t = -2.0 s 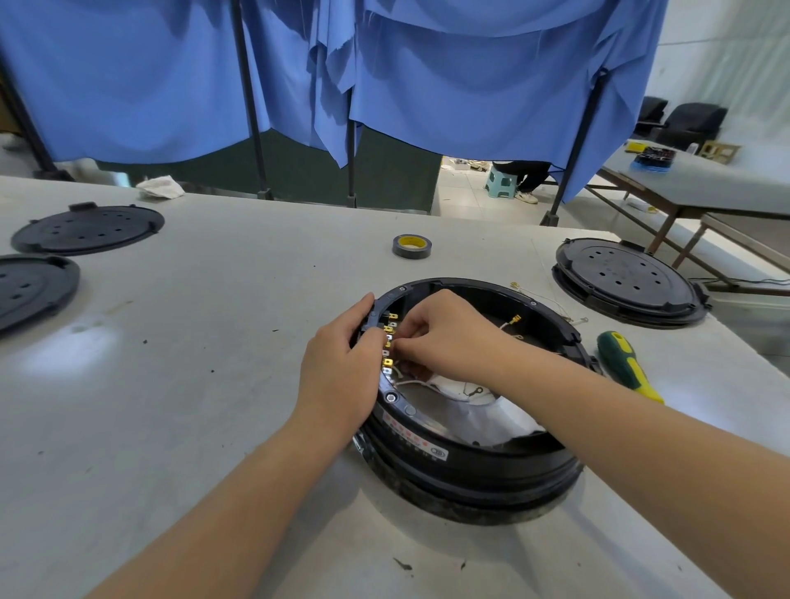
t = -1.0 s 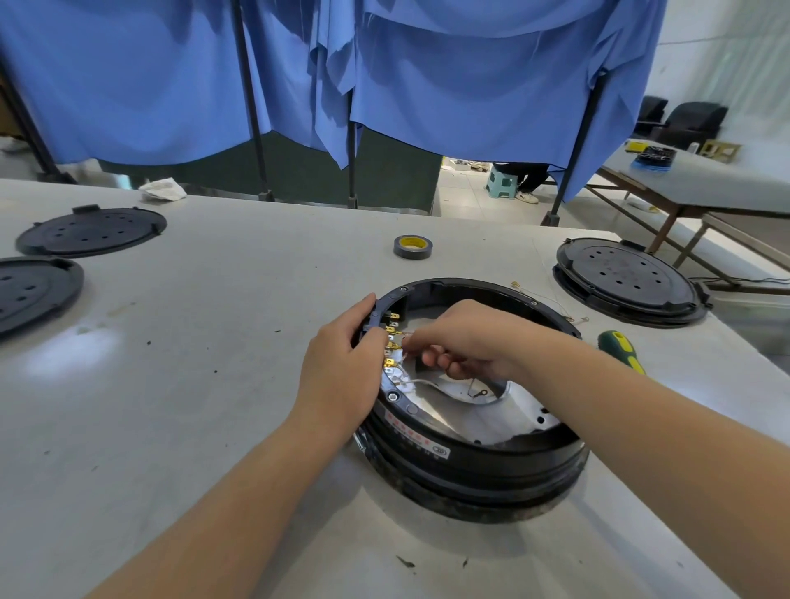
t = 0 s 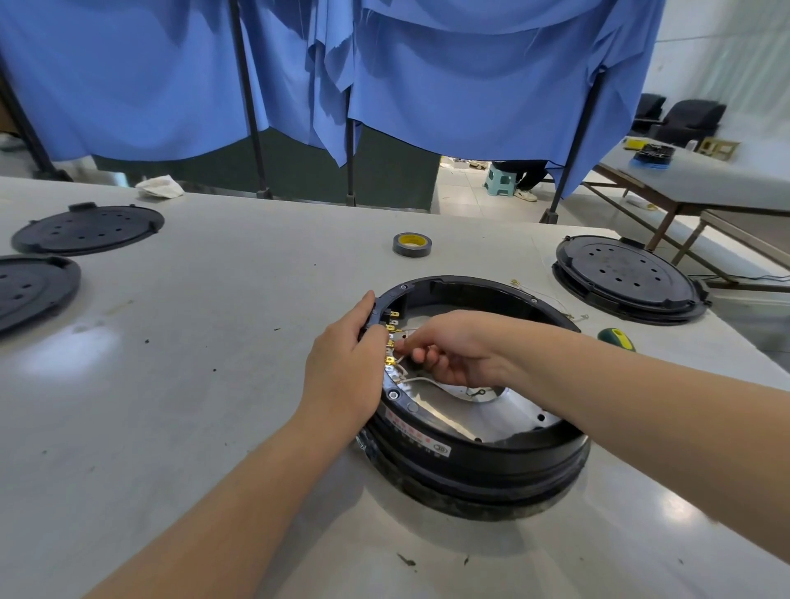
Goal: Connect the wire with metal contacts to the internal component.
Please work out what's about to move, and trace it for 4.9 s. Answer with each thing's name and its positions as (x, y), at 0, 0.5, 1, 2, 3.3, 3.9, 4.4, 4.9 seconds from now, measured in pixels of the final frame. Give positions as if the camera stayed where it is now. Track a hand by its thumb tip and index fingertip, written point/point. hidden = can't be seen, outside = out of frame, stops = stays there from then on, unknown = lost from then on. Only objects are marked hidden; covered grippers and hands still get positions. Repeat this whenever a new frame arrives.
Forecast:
white wire with brass terminals: (406, 352) (406, 353) (404, 353) (406, 369) (410, 367) stops
left hand: (372, 324)/(372, 284) (373, 322)/(373, 282) (374, 327)/(371, 286) (374, 325)/(370, 286) (371, 326)/(369, 287) (376, 323)/(363, 307) (376, 323)/(369, 308) (373, 321)/(374, 303)
right hand: (396, 348)/(397, 355) (397, 350)/(395, 356) (386, 346)/(396, 359) (391, 364)/(407, 369) (391, 364)/(409, 367) (393, 361)/(412, 362) (399, 361)/(415, 367) (401, 360)/(417, 366)

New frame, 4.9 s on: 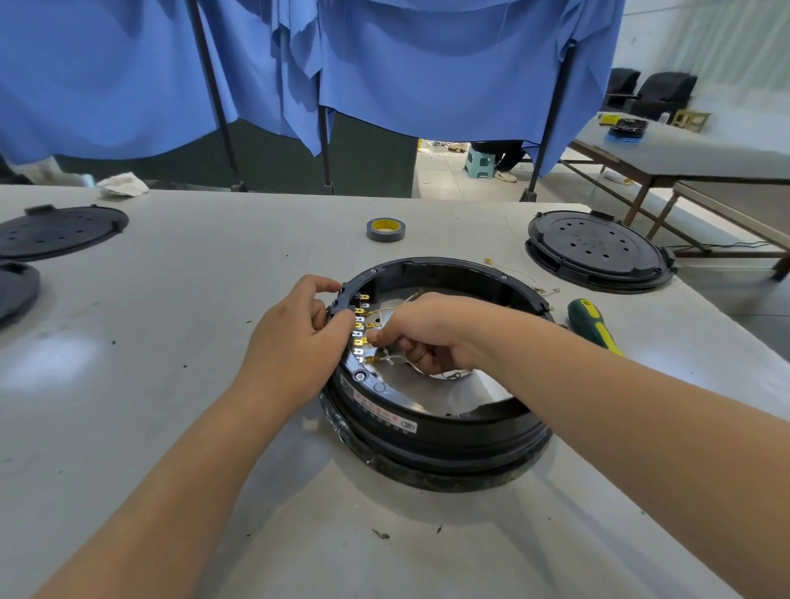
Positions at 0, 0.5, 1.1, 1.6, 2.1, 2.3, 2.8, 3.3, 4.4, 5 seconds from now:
right hand: (373, 343)/(387, 347) (371, 344)/(382, 349) (371, 344)/(381, 348) (364, 342)/(383, 347) (366, 342)/(382, 345) (367, 323)/(381, 334) (368, 328)/(369, 336) (367, 326)/(366, 338) (388, 321)/(386, 317) (353, 361)/(360, 362)

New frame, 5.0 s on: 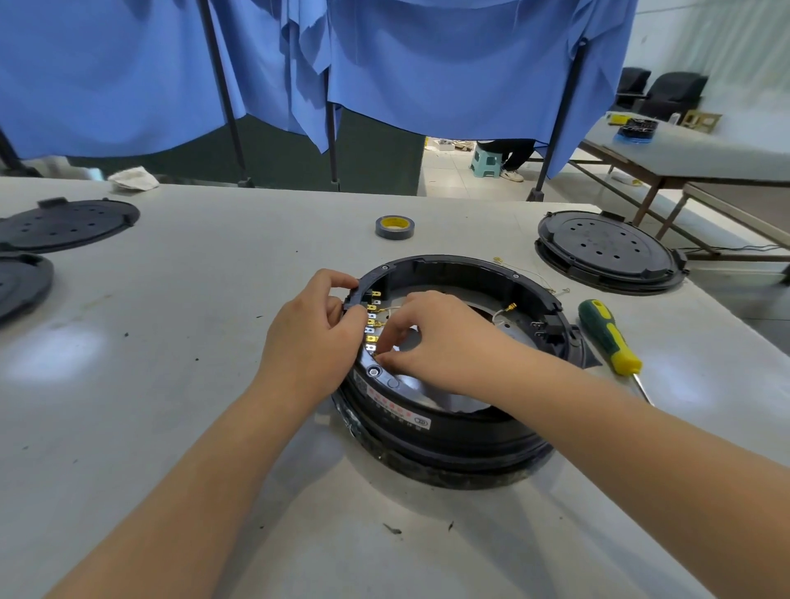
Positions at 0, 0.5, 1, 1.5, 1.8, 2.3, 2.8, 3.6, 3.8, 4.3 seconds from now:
right hand: (365, 358)/(372, 359) (369, 358)/(375, 357) (368, 357)/(380, 359) (369, 352)/(383, 356) (367, 352)/(383, 356) (371, 344)/(384, 349) stops

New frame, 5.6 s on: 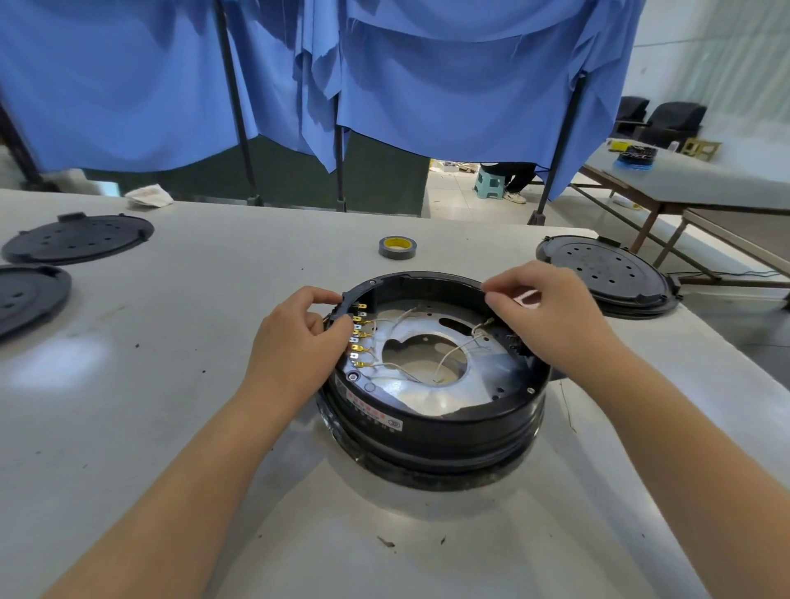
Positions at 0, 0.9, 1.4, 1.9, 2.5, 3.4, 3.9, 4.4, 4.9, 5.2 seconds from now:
white wire with brass terminals: (438, 367) (474, 339) (480, 357) (465, 332) (473, 338) (476, 360) (502, 355) (507, 346) stops
left hand: (343, 312)/(344, 301) (465, 343)/(452, 351) (473, 358)/(477, 371) (441, 340)/(450, 354) (453, 347)/(464, 356) (498, 340)/(506, 341) (499, 350)/(504, 361) (494, 343)/(500, 353) stops
right hand: (490, 293)/(477, 289) (527, 314)/(505, 301) (528, 314)/(504, 302) (523, 317)/(499, 302) (500, 307)/(497, 303) (520, 302)/(498, 305) (552, 284)/(500, 313) stops

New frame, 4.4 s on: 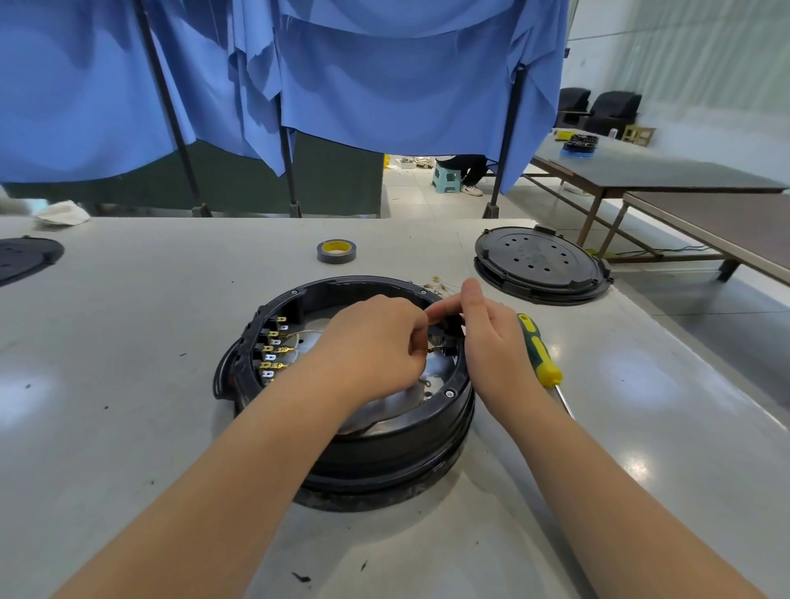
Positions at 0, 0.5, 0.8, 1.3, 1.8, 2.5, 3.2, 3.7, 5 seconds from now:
left hand: (419, 346)/(423, 357) (418, 346)/(422, 355) (417, 348)/(425, 358) (415, 346)/(424, 354) (419, 344)/(427, 351) (416, 341)/(425, 345) (440, 350)/(427, 356) (418, 344)/(437, 343) (421, 340)/(440, 341)

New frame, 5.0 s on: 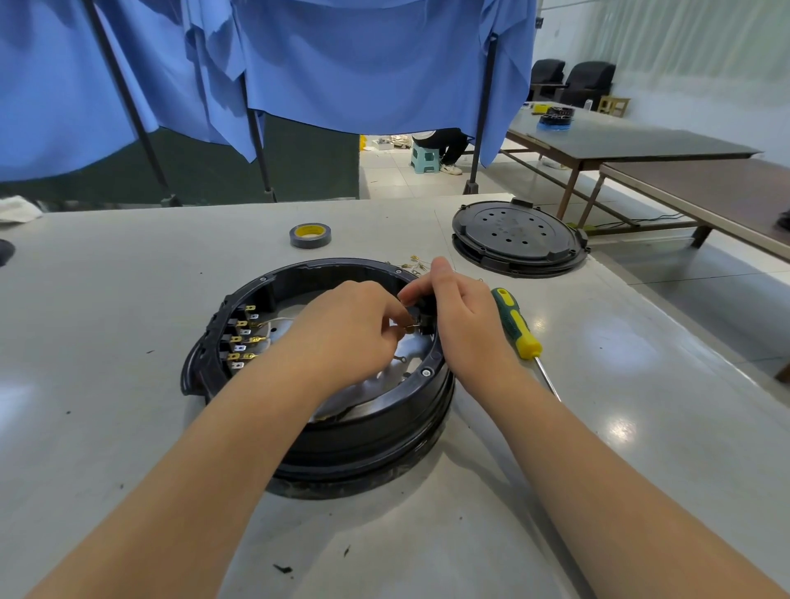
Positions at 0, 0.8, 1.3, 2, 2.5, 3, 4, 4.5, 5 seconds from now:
round black appliance housing: (323, 374) (324, 372) (322, 373) (331, 375) (338, 376) (342, 375) (340, 376) (345, 389) (339, 388)
white wire with brass terminals: (406, 329) (409, 327) (410, 327) (382, 367) stops
bunch of thin wires with brass contacts: (413, 266) (413, 266) (413, 266) (413, 266) (413, 266) (417, 266) (432, 209) (328, 236) (309, 248)
left hand: (397, 319)/(418, 319) (394, 320)/(405, 328) (401, 317)/(410, 322) (348, 280)/(344, 270) (312, 292)/(294, 257) (311, 291)/(296, 258) (311, 290)/(296, 254) (294, 265)/(297, 266) (301, 273)/(293, 293)
right hand: (440, 260)/(400, 301) (436, 259)/(397, 302) (434, 261)/(396, 305) (433, 262)/(404, 303) (432, 246)/(410, 276) (426, 272)/(424, 267) (449, 211)/(441, 213) (347, 228)/(338, 232) (329, 256)/(323, 263)

